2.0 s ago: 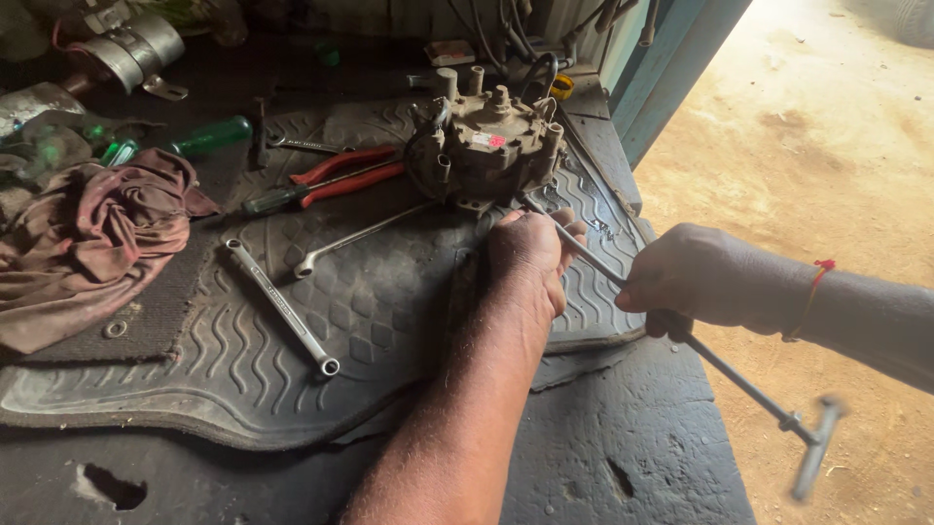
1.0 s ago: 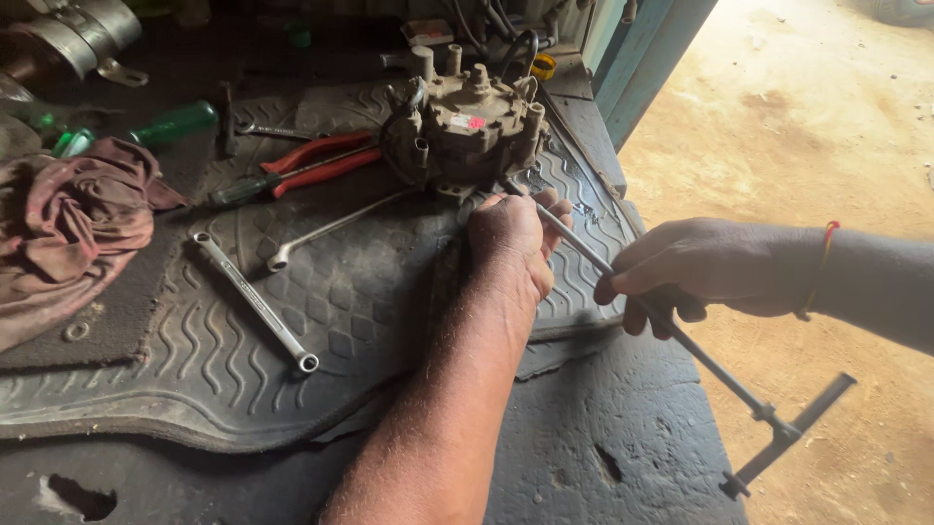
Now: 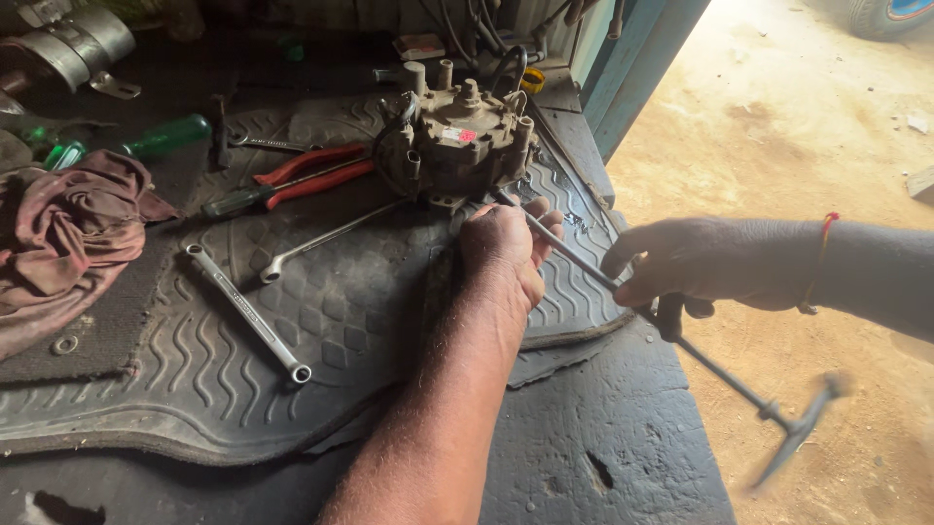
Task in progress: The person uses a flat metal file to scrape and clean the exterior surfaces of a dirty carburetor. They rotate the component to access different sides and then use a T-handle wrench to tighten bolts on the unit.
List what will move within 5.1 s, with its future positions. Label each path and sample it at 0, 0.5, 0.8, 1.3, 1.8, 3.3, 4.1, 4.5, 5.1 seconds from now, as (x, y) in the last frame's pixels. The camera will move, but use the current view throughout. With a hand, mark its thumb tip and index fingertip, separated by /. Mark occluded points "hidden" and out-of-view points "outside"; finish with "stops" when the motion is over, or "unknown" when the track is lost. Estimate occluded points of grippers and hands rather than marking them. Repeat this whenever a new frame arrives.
T-handle socket wrench: (664, 327) (668, 323) (662, 318) (673, 319) (681, 325) (659, 308) (681, 299) (689, 290) (680, 292)
left hand: (509, 206)/(525, 199) (508, 207)/(524, 203) (510, 210)/(524, 200) (516, 210)/(528, 198) (519, 202)/(526, 188) (526, 172)/(523, 177) (528, 169)/(532, 179) (544, 165)/(537, 186) (536, 165)/(545, 181)
right hand: (618, 299)/(616, 289) (620, 305)/(631, 311) (618, 276)/(619, 299) (612, 299)/(615, 300) (628, 293)/(649, 319) (626, 272)/(635, 300) (629, 263)/(645, 293) (624, 271)/(651, 278) (630, 268)/(654, 279)

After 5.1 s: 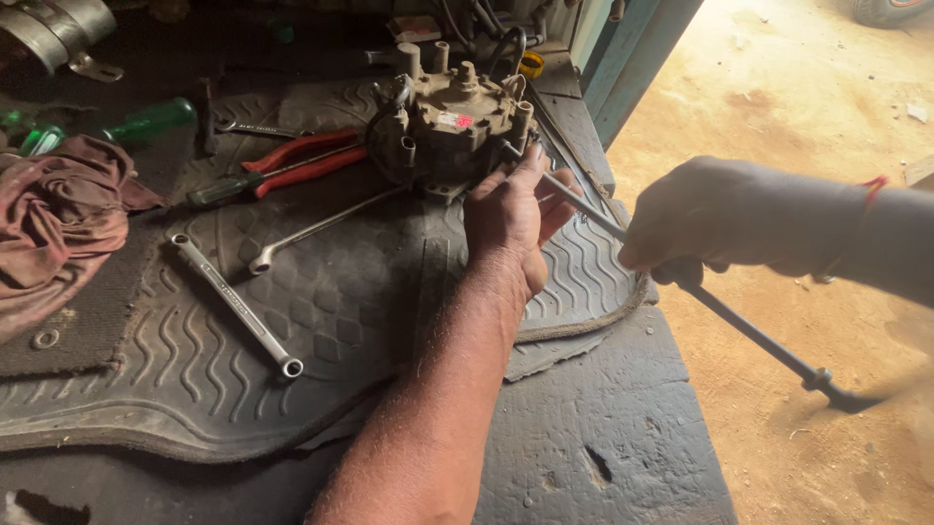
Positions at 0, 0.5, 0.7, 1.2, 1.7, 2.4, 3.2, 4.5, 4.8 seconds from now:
T-handle socket wrench: (686, 283) (652, 289) (667, 291) (645, 292) (650, 282) (677, 266) (207, 278) stops
dirty round carburetor: (451, 133) (451, 133) (451, 133) (451, 133) (451, 133) (451, 133) (451, 133) (475, 121) (469, 114)
dark green-handled screwdriver: (254, 179) (254, 179) (254, 179) (254, 179) (254, 179) (254, 179) (231, 173) (253, 151) (253, 151)
left hand: (537, 149)/(547, 166) (522, 164)/(544, 168) (524, 153)/(547, 169) (522, 158)/(549, 169) (532, 162)/(559, 175) (538, 171)/(577, 189) (605, 228)/(615, 227) (503, 148)/(510, 135) (509, 148)/(506, 143)
right hand: (635, 258)/(659, 269) (636, 257)/(621, 269) (634, 270)/(622, 279) (630, 271)/(613, 280) (629, 269)/(620, 278) (641, 287)/(628, 277) (298, 144)/(297, 142) (583, 133)/(571, 136) (540, 161)/(537, 157)

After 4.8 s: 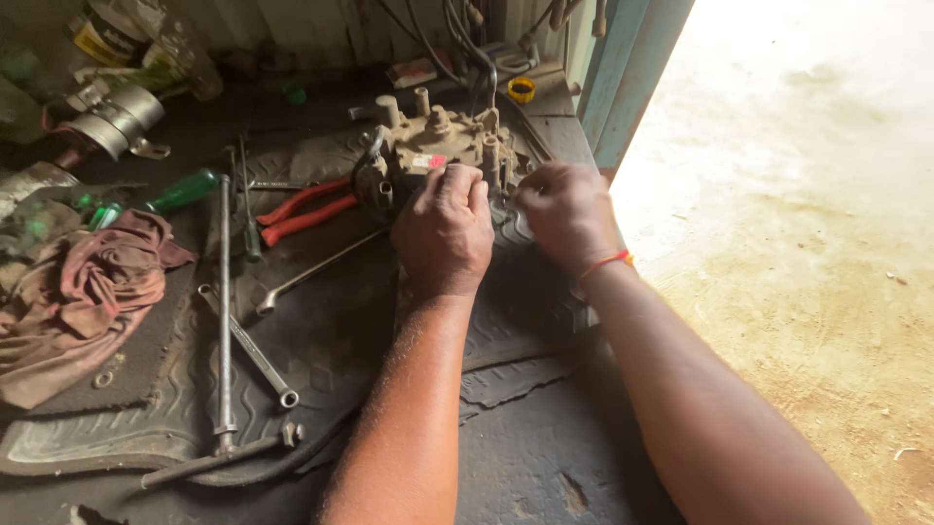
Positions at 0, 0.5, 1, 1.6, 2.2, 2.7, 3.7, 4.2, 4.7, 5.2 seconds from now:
dirty round carburetor: (435, 155) (436, 152) (436, 168) (436, 168) (436, 168) (436, 168) (436, 168) (444, 153) (452, 160) (459, 154)
small dark bolts: hidden hidden hidden hidden (489, 241) (501, 237) (527, 227) (469, 311) stops
left hand: (481, 180)/(476, 176) (485, 176)/(479, 179) (464, 246)/(458, 243) (432, 226)/(423, 220) (343, 228)/(340, 218) (326, 219)/(327, 213) (330, 212)/(330, 210) (469, 207)/(458, 93) (434, 199)/(457, 143) (437, 178)/(482, 125)
right hand: (521, 187)/(521, 182) (505, 203)/(515, 198) (511, 258)/(509, 246) (473, 214)/(490, 215) (490, 245)/(501, 234) (491, 227)/(492, 216) (509, 220)/(510, 212) (474, 148)/(485, 137) (483, 153)/(490, 153) (490, 172)/(498, 174)

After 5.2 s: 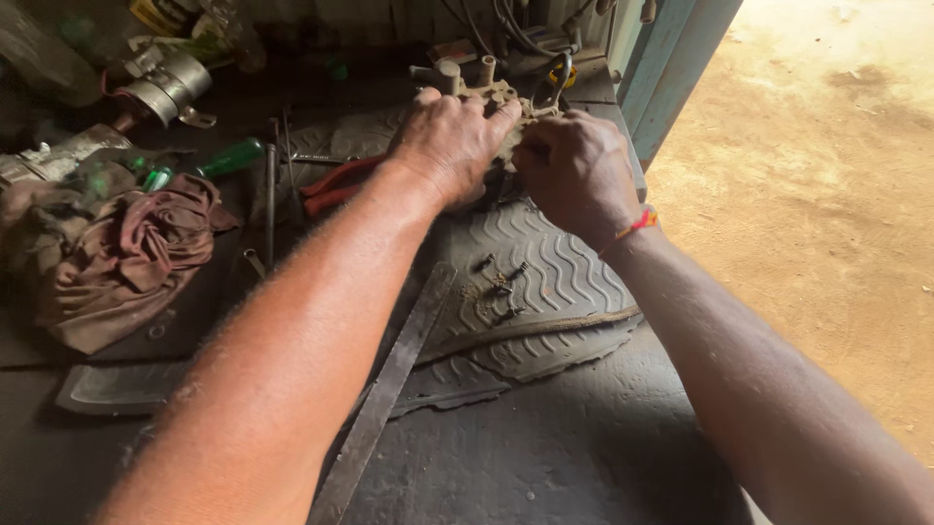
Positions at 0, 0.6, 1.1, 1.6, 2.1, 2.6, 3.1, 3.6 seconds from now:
dirty round carburetor: (489, 131) (500, 130) (490, 146) (479, 138) (525, 110) (491, 140) stops
offset ring spanner: (374, 235) (374, 235) (374, 235) (387, 226) (564, 48) (624, 75) (632, 41) (589, 144)
left hand: (465, 156)/(513, 102) (466, 161)/(521, 104) (430, 181)/(409, 126) (376, 240)/(357, 247) (490, 101)/(484, 102) (446, 105)/(446, 103) (440, 108)/(440, 98) (437, 104)/(439, 96)
right hand: (521, 147)/(529, 150) (514, 156)/(516, 159) (516, 147)/(539, 115) (548, 140)/(558, 113) (499, 153)/(483, 148) (640, 116)/(619, 123) (632, 94)/(614, 100) (627, 179)/(611, 178)

